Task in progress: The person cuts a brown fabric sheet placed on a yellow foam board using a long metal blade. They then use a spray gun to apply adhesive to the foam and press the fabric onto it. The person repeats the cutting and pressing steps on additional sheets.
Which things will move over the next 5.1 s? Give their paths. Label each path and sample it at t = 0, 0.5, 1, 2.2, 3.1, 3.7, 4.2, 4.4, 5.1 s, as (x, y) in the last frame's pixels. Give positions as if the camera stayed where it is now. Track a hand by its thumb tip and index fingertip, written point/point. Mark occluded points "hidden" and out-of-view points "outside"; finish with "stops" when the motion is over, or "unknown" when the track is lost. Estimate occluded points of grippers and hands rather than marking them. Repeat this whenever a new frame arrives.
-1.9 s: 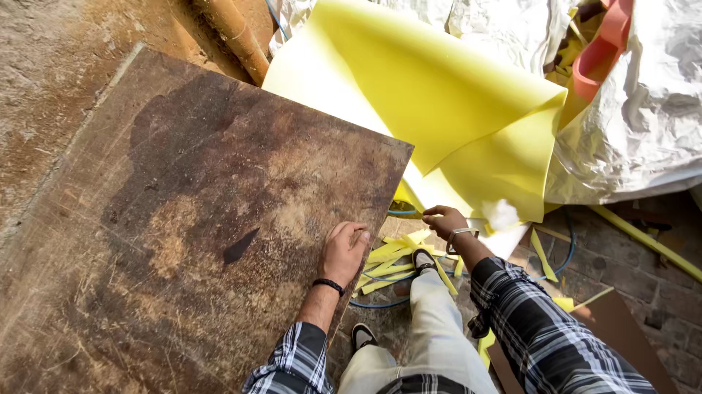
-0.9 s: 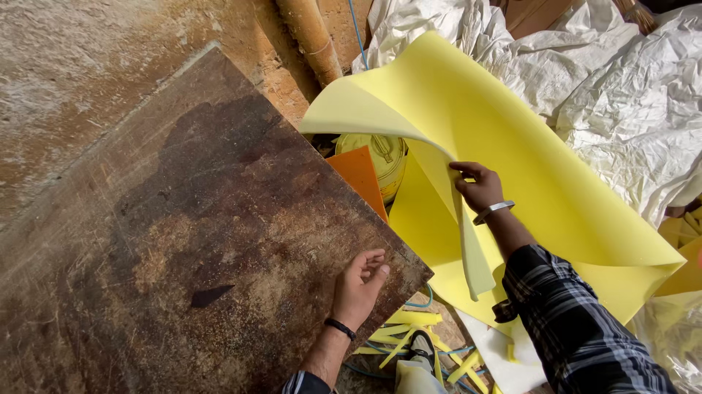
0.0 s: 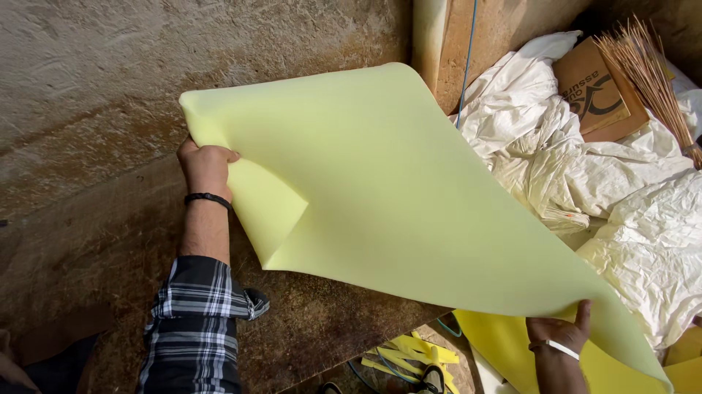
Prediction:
large yellow foam sheet: (417, 197) (297, 100) (250, 193) (231, 221) stops
brown fabric sheet with dark backing: (49, 356) (49, 356) (49, 356) (13, 345) (49, 252) (140, 240) (154, 285) (190, 280) (188, 271)
left hand: (231, 150)/(226, 127) (44, 185)/(19, 161) (112, 339)/(108, 339) (17, 365)/(1, 364) (58, 326)/(71, 315) (142, 312)/(143, 308) (64, 368)/(67, 367) (108, 369)/(106, 374) (78, 354)/(79, 355)
right hand: (590, 299)/(564, 280) outside (381, 230)/(394, 224) (91, 364)/(104, 333) (59, 243)/(74, 228) (158, 302)/(160, 297) (276, 258)/(278, 252) (313, 276)/(317, 273) (318, 247)/(322, 242)

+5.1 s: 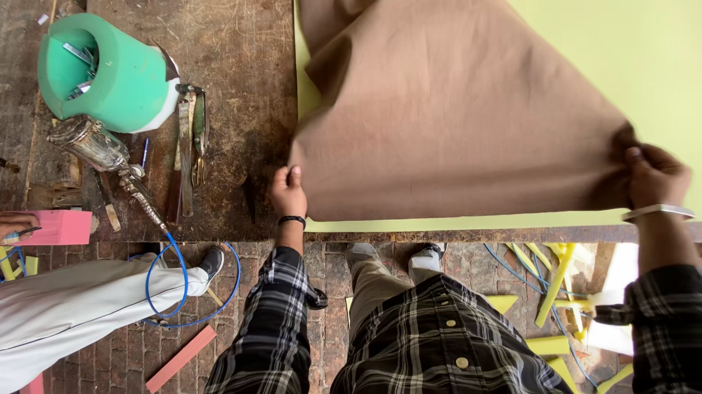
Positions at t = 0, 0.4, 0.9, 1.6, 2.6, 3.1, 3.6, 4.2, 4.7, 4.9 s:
brown fabric sheet with dark backing: (444, 120) (433, 126) (426, 128) (398, 103) (357, 46) (354, 21) (357, 1) (364, 33) (370, 69) (367, 67)
left hand: (297, 167)/(293, 168) (306, 179)/(298, 180) (310, 183)/(298, 185) (296, 184)/(290, 189) (343, 90)/(327, 63) (350, 87)/(333, 58) (352, 69)/(338, 44) outside outside (347, 2)/outside
right hand: (629, 153)/(632, 148) (594, 166)/(591, 172) (574, 187)/(587, 193) (333, 119)/(314, 113) outside outside outside (399, 7)/outside (385, 17)/(395, 15) (377, 12)/(383, 13)

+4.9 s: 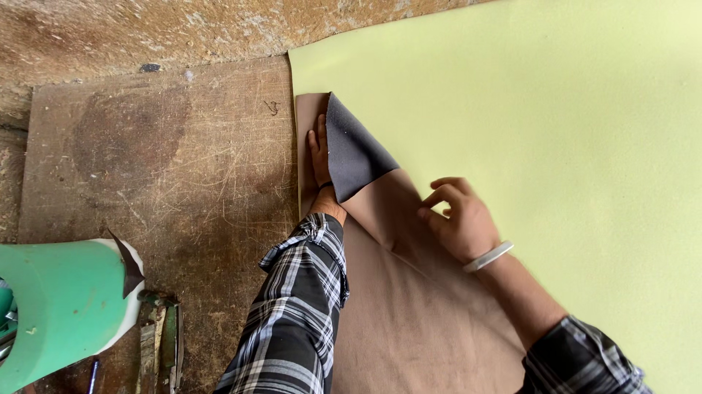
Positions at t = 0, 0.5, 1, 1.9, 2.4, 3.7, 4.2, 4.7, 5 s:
brown fabric sheet with dark backing: (406, 279) (410, 274) (477, 228) (454, 234) (432, 244) (461, 237) stops
left hand: (354, 144)/(341, 120) (351, 154)/(340, 116) (364, 138)/(335, 107) (357, 138)/(332, 107) (548, 287)/(549, 239) outside outside outside outside
right hand: (420, 216)/(426, 212) (417, 186)/(420, 180) (580, 62)/(611, 44) (603, 112)/(638, 96) (636, 380)/(635, 375) outside outside outside outside

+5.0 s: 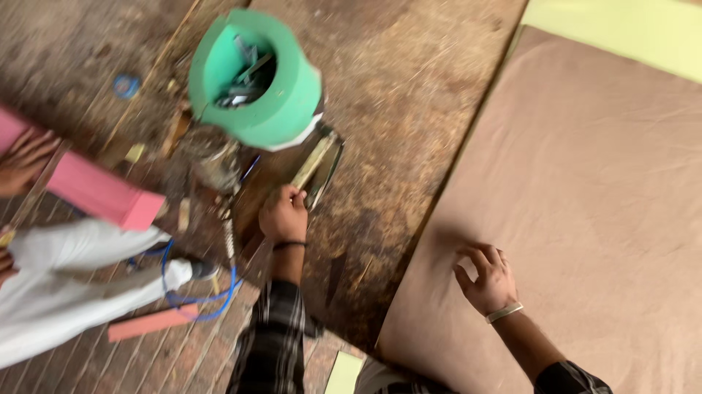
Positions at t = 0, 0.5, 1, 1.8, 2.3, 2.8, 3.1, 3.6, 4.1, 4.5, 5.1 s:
long metal blade: (269, 224) (616, 107) (629, 34) (662, 56) outside outside outside outside outside outside outside
left hand: (306, 192)/(300, 194) (589, 131)/(600, 103) (600, 58)/(576, 26) (594, 59)/(571, 27) (686, 91)/(653, 58) outside outside outside outside outside outside
right hand: (454, 264)/(460, 245) (668, 159)/(659, 153) (699, 48)/(697, 47) outside outside outside outside outside outside outside outside

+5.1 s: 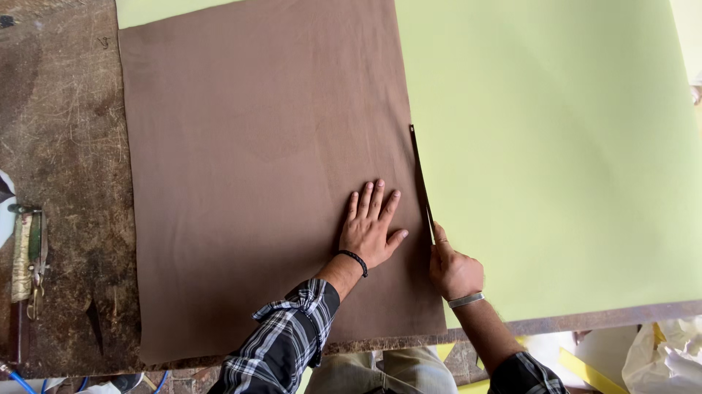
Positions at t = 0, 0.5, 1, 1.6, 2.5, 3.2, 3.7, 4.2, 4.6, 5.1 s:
brown fabric sheet with dark backing: (274, 175) (274, 175) (299, 172) (322, 204) (278, 227) (280, 198) (289, 210) (344, 183) (373, 187) (380, 175)
long metal blade: (422, 184) (460, 324) (514, 278) (555, 238) stops
cut rectangular yellow foam piece: hidden hidden hidden (260, 377) hidden hidden (164, 258) stops
left hand: (402, 229)/(392, 187) (407, 324)/(401, 278) (342, 300)/(355, 313) (315, 354)/(325, 359) outside (115, 323)/(111, 325) (157, 283)/(150, 286) (328, 284)/(330, 278) (261, 319)/(264, 314) (44, 391)/outside
right hand: (434, 247)/(436, 220) (471, 374)/(478, 349) (515, 325)/(526, 314) (439, 189)/(430, 191) (482, 197)/(496, 248) (328, 313)/(328, 316) (227, 298)/(236, 288) (404, 260)/(422, 232) (385, 277)/(388, 259) (144, 364)/(141, 360)

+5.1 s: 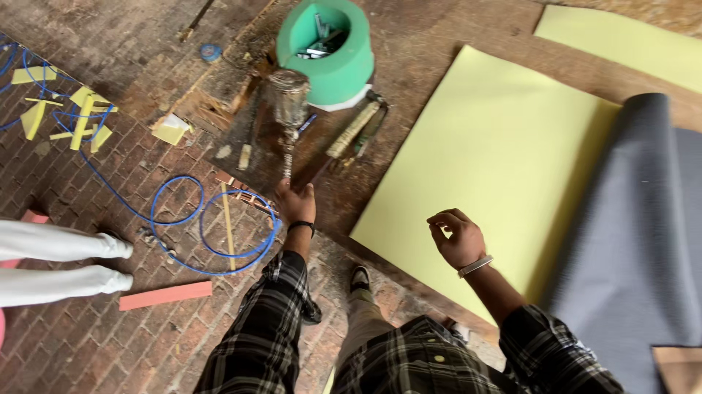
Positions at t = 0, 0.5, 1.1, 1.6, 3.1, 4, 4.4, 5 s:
metal spray gun: (287, 115) (305, 116) (532, 127) outside (593, 251) outside outside (583, 211)
blue air hose: (247, 263) (247, 263) (308, 282) (517, 313) (503, 377) (530, 348) (508, 325) (483, 369)
left hand: (312, 185)/(291, 179) (305, 174)/(297, 171) (452, 264)/(437, 232) (508, 321)/(495, 318) (490, 372)/(473, 369) (491, 337)/(470, 328) (475, 328)/(456, 322) (460, 335)/(446, 331)
right hand: (434, 226)/(431, 222) (357, 195)/(355, 188) (482, 169)/(498, 149) (660, 179)/(667, 164) (601, 297)/(583, 274) (688, 224)/(694, 199) (687, 193)/(700, 168) (591, 262)/(577, 236)

